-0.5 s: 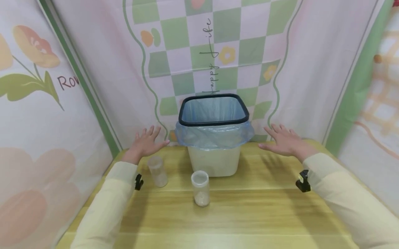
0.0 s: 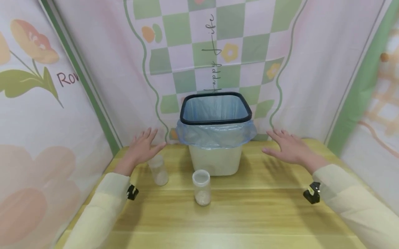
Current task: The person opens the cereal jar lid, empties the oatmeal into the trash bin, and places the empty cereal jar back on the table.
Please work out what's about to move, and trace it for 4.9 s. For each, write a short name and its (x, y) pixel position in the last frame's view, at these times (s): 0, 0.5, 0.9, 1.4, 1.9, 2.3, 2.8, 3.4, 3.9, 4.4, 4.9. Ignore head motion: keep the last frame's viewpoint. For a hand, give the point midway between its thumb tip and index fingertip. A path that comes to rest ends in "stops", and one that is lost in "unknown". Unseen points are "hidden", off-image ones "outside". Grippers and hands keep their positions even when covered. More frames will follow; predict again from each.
round translucent jar lid: (201, 177) (201, 177) (201, 177) (201, 177) (201, 177) (201, 177) (201, 177) (201, 177) (203, 177) (208, 178) (213, 179)
right hand: (273, 140) (273, 150) (267, 159) (259, 168) (247, 174) (236, 176) (224, 178) (215, 179) (212, 180) (214, 179) (217, 178)

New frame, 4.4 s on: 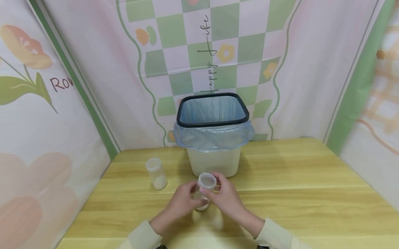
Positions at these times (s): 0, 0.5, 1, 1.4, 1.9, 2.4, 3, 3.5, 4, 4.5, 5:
round translucent jar lid: (207, 181) (212, 182) (213, 183) (212, 185) (212, 187) (211, 185) (215, 186) stops
left hand: (215, 193) (216, 195) (217, 197) (216, 201) (215, 204) (215, 202) stops
right hand: (213, 181) (216, 180) (217, 182) (216, 185) (217, 186) stops

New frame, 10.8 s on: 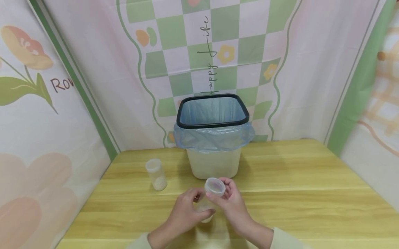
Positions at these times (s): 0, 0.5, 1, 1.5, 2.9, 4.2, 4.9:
round translucent jar lid: (215, 186) (214, 184) (219, 176) (225, 174) (231, 176) (225, 201) (225, 205)
right hand: (220, 186) (221, 184) (227, 177) (232, 173) (236, 176) (231, 201) (231, 208)

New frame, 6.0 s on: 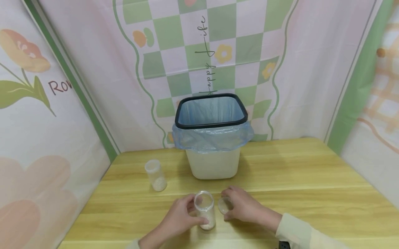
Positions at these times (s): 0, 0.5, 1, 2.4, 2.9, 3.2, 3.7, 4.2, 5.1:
clear plastic cereal jar: (205, 211) (205, 211) (205, 210) (214, 212) (214, 213) (214, 213) (214, 212) (217, 211) (221, 208)
left hand: (214, 208) (214, 202) (215, 203) (215, 206) (216, 209) (216, 209) (216, 208) (208, 194) (192, 142)
right hand: (231, 207) (230, 205) (229, 208) (229, 208) (226, 213) (225, 214) (225, 215) (226, 214) (229, 211)

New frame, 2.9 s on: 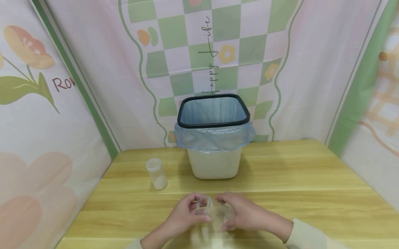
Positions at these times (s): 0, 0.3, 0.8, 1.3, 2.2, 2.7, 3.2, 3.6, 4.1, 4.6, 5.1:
clear plastic cereal jar: (215, 212) (215, 212) (215, 211) (217, 210) (222, 207) (227, 201) (233, 193) (240, 185) (247, 169) (259, 139) (264, 108)
left hand: (217, 208) (217, 209) (217, 207) (210, 193) (195, 142) (194, 128) (196, 120) stops
right hand: (227, 212) (225, 213) (226, 214) (227, 213) (230, 211) (235, 206) (241, 198) (246, 192) (254, 176) (267, 145) (271, 114)

